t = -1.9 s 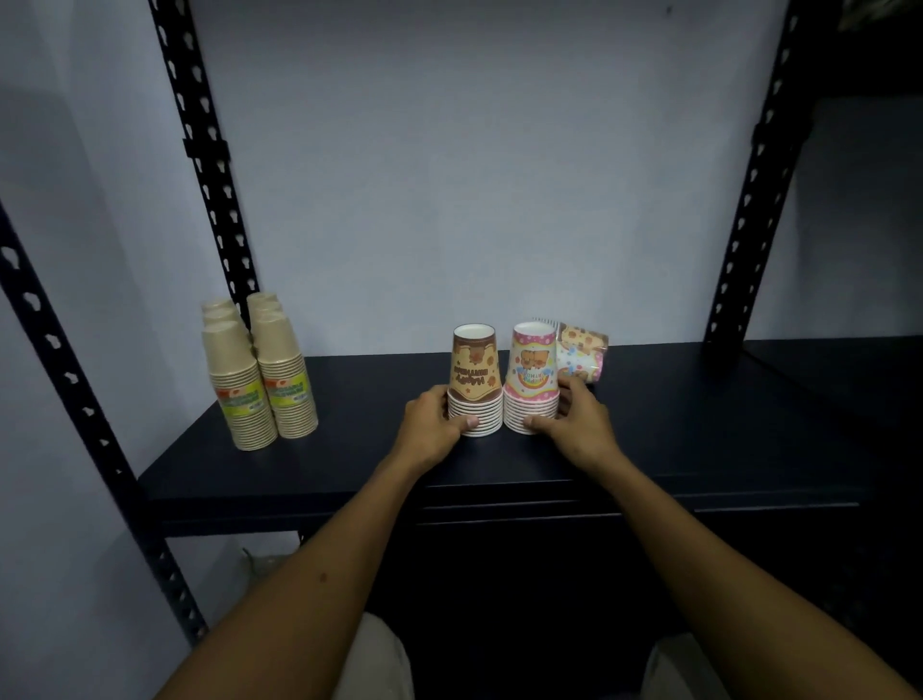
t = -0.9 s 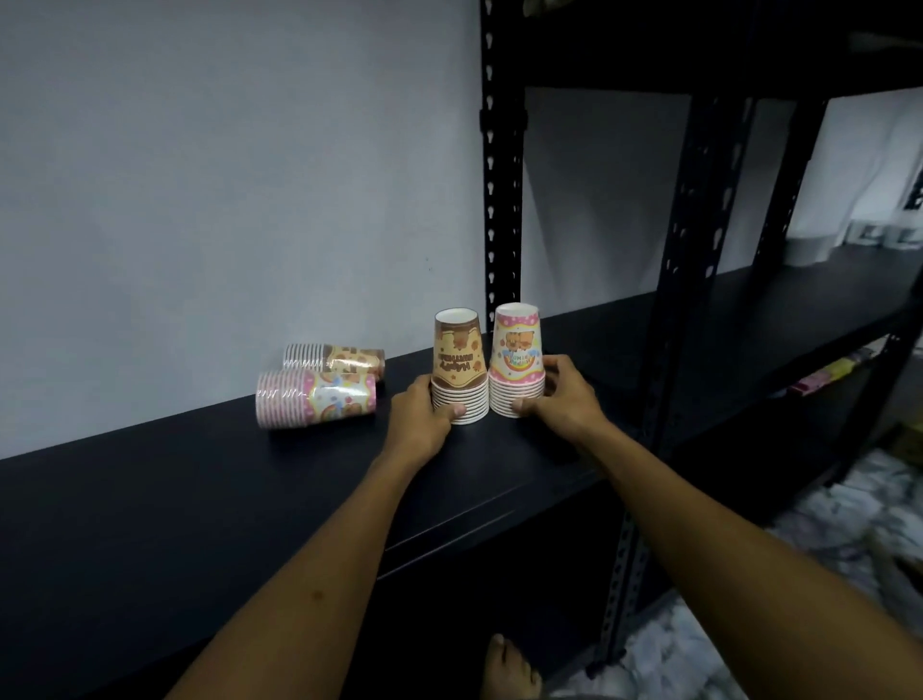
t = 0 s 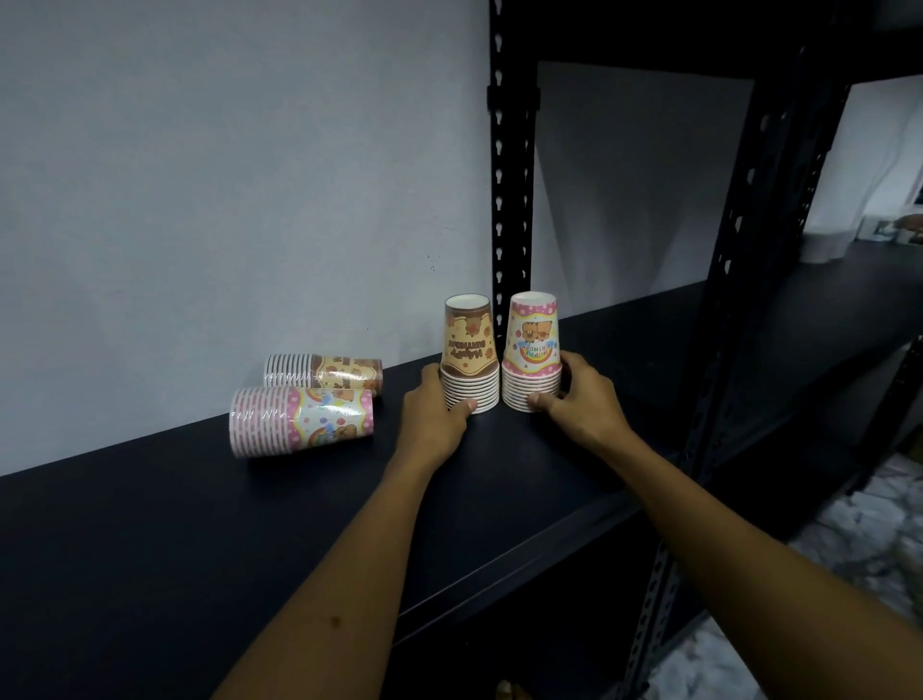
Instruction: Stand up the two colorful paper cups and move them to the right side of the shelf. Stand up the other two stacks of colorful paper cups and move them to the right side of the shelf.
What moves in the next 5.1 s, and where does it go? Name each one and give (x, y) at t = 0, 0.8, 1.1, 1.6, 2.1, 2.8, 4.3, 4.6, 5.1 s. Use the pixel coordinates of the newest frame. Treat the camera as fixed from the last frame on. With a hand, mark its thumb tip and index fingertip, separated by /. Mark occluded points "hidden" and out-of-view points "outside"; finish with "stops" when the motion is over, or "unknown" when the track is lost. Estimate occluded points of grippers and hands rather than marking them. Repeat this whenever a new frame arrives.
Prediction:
pink bear cup stack: (301, 420) (301, 420) (301, 420) (301, 420) (301, 420) (305, 413) (408, 415) (410, 408) (413, 399)
brown birthday cup stack: (323, 372) (323, 372) (323, 372) (323, 372) (323, 372) (323, 372) (323, 372) (323, 372) (343, 403)
left hand: (472, 399)/(448, 367) (475, 399)/(450, 369) (475, 400)/(447, 369) (416, 438)/(418, 438) (181, 501)/(177, 513) (189, 494)/(186, 486) (197, 493)/(196, 500) (199, 493)/(195, 500) (333, 430)/(303, 347)
right hand: (530, 397)/(550, 351) (528, 396)/(549, 351) (527, 396)/(549, 351) (530, 425)/(546, 381) (361, 466)/(387, 416) (333, 406)/(373, 356) (350, 361)/(381, 317) (376, 430)/(416, 375) (380, 429)/(418, 378)

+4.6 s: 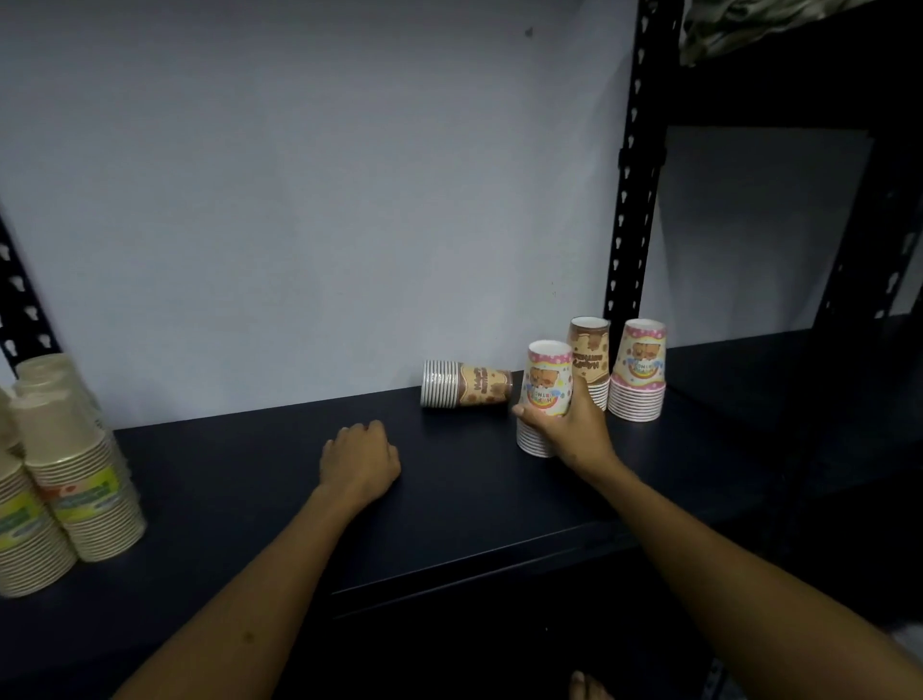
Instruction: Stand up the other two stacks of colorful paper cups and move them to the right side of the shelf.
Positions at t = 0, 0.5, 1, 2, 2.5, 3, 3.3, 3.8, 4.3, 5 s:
pink bear cup stack: (545, 397) (545, 393) (541, 393) (478, 387) (473, 386) (473, 387) (480, 391) (580, 399) (652, 394) (651, 395)
brown birthday cup stack: (466, 385) (481, 392) (422, 376) (412, 388) (419, 389) (419, 390) (423, 393) (517, 397) (587, 390) (587, 389)
left hand: (385, 438)/(379, 444) (475, 410)/(458, 346) (436, 402)/(401, 381) (430, 426)/(379, 384) (431, 428)/(400, 393) (430, 428)/(402, 397) (435, 433)/(406, 403) (529, 441)/(498, 407) (600, 433)/(569, 398) (598, 435)/(567, 401)
right hand: (515, 411)/(546, 375) (516, 412)/(545, 379) (515, 412)/(544, 382) (469, 425)/(481, 385) (468, 421)/(484, 381) (470, 421)/(485, 382) (476, 427)/(490, 387) (577, 438)/(588, 393) (649, 437)/(670, 390) (646, 431)/(671, 393)

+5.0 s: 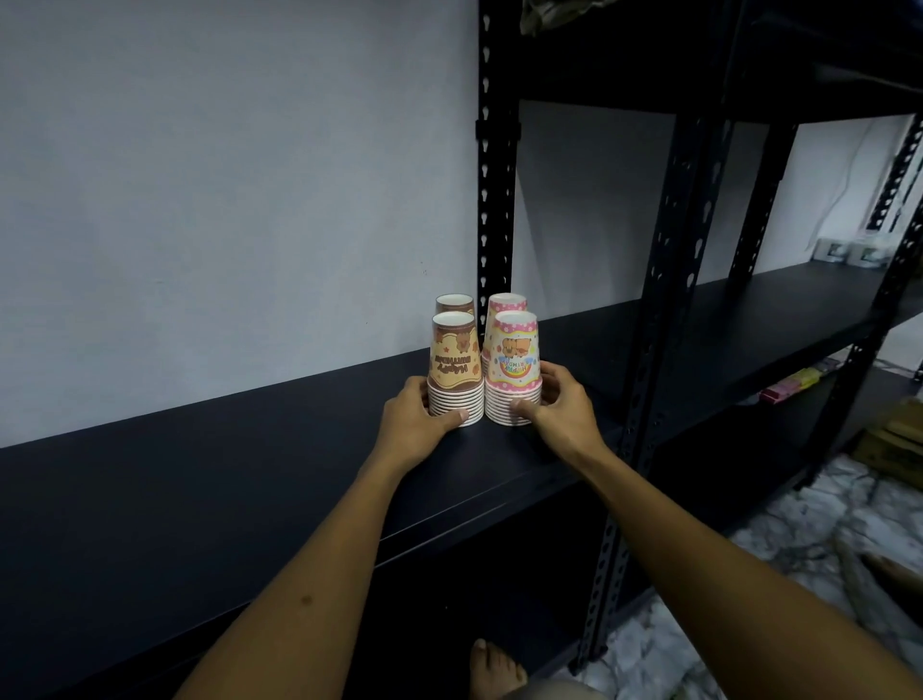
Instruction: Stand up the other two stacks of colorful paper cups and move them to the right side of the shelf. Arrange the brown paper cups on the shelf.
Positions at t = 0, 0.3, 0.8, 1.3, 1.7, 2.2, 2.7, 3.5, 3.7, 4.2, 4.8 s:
tan paper cup stack: outside outside outside outside outside outside outside (135, 406) stops
tan paper cup stack: outside outside outside outside outside outside outside (197, 392) stops
left hand: (466, 414)/(436, 382) (466, 414)/(436, 382) (434, 440)/(412, 420) (206, 560)/(205, 536) outside outside outside (162, 450)/(127, 431) (160, 450)/(122, 432) (156, 461)/(121, 435) (157, 458)/(123, 431)
right hand: (510, 404)/(532, 363) (510, 403)/(531, 364) (514, 426)/(559, 381) (231, 558)/(263, 529) outside outside outside (209, 438)/(219, 405) stops

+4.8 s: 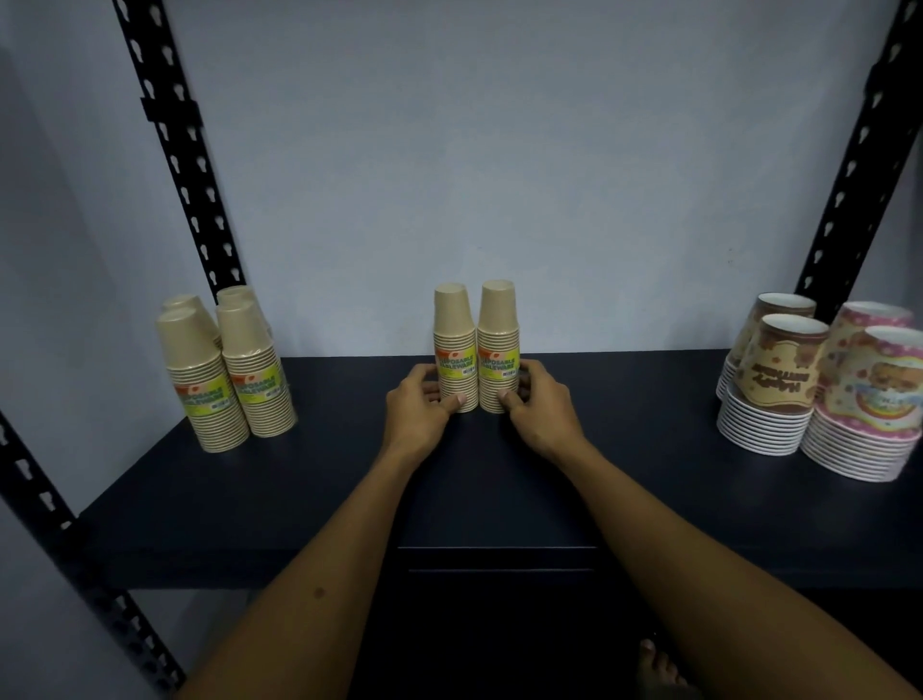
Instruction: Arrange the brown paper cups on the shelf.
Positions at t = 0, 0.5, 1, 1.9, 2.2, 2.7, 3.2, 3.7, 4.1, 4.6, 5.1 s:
tan paper cup stack: (456, 348) (456, 346) (450, 295) stops
tan paper cup stack: (498, 346) (499, 346) (498, 288) stops
tan paper cup stack: (202, 381) (202, 381) (202, 381) (197, 379) (221, 378) (350, 381) (448, 375) (449, 374) (450, 370) stops
tan paper cup stack: (257, 369) (257, 369) (257, 369) (256, 368) (275, 368) (398, 377) (497, 373) (497, 371) stops
left hand: (465, 395)/(444, 365) (466, 395)/(443, 366) (374, 413)/(372, 407) (218, 419)/(174, 392) (240, 414)/(213, 392) (364, 424)/(344, 392) (456, 421)/(436, 390) (454, 435)/(435, 401) (460, 430)/(433, 414) (448, 433)/(433, 409) (451, 429)/(440, 411)
right hand: (501, 388)/(513, 358) (499, 388)/(514, 360) (458, 420)/(460, 412) (251, 423)/(272, 383) (272, 414)/(290, 383) (405, 429)/(406, 399) (487, 420)/(503, 387) (492, 426)/(501, 389) (491, 425)/(506, 387) (497, 421)/(515, 384) (498, 422)/(511, 380)

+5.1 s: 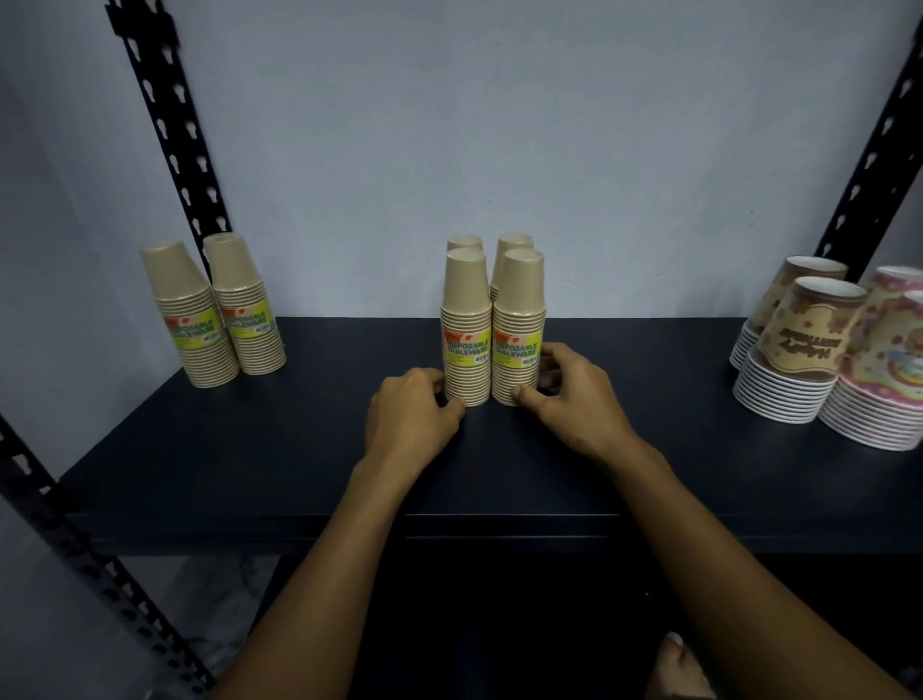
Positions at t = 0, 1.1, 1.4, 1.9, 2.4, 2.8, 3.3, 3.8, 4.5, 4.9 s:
tan paper cup stack: (466, 328) (462, 261) stops
tan paper cup stack: (518, 328) (518, 261) stops
tan paper cup stack: (190, 315) (190, 315) (190, 315) (184, 313) (242, 352) (406, 369) (474, 359) (470, 356) stops
tan paper cup stack: (245, 305) (245, 305) (245, 305) (238, 305) (303, 349) (466, 380) (533, 362) (527, 354) stops
left hand: (461, 393)/(448, 374) (384, 387)/(364, 366) (269, 400)/(252, 388) (209, 364)/(151, 330) (258, 407)/(238, 361) (411, 431)/(396, 379) (481, 419)/(461, 367) (474, 423)/(457, 371) (467, 416)/(454, 375) (467, 415)/(453, 377)
right hand: (512, 386)/(525, 343) (492, 405)/(520, 388) (328, 434)/(352, 401) (233, 371)/(256, 321) (307, 419)/(316, 370) (466, 463)/(463, 405) (527, 432)/(544, 375) (515, 417)/(542, 362) (519, 417)/(535, 369) (517, 418)/(535, 369)

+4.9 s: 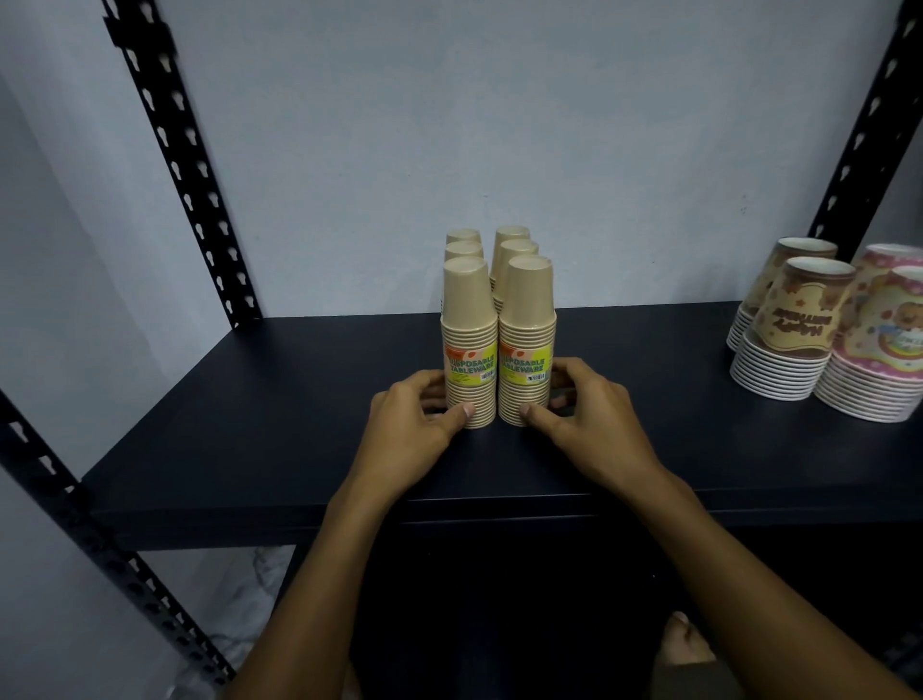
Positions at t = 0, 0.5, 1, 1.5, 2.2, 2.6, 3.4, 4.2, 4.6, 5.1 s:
left hand: (472, 403)/(456, 367) (431, 387)/(419, 359) (423, 303)/(433, 319) (448, 305)/(476, 314) (447, 315)/(474, 324) (446, 320)/(476, 331) (432, 330)/(474, 340) (419, 378)/(415, 361) (480, 421)/(449, 381) (472, 419)/(450, 381)
right hand: (520, 405)/(536, 357) (588, 324)/(564, 349) (584, 263)/(543, 302) (557, 277)/(506, 302) (536, 292)/(497, 318) (548, 291)/(506, 315) (546, 310)/(502, 332) (572, 384)/(570, 360) (516, 425)/(543, 387) (513, 422)/(536, 389)

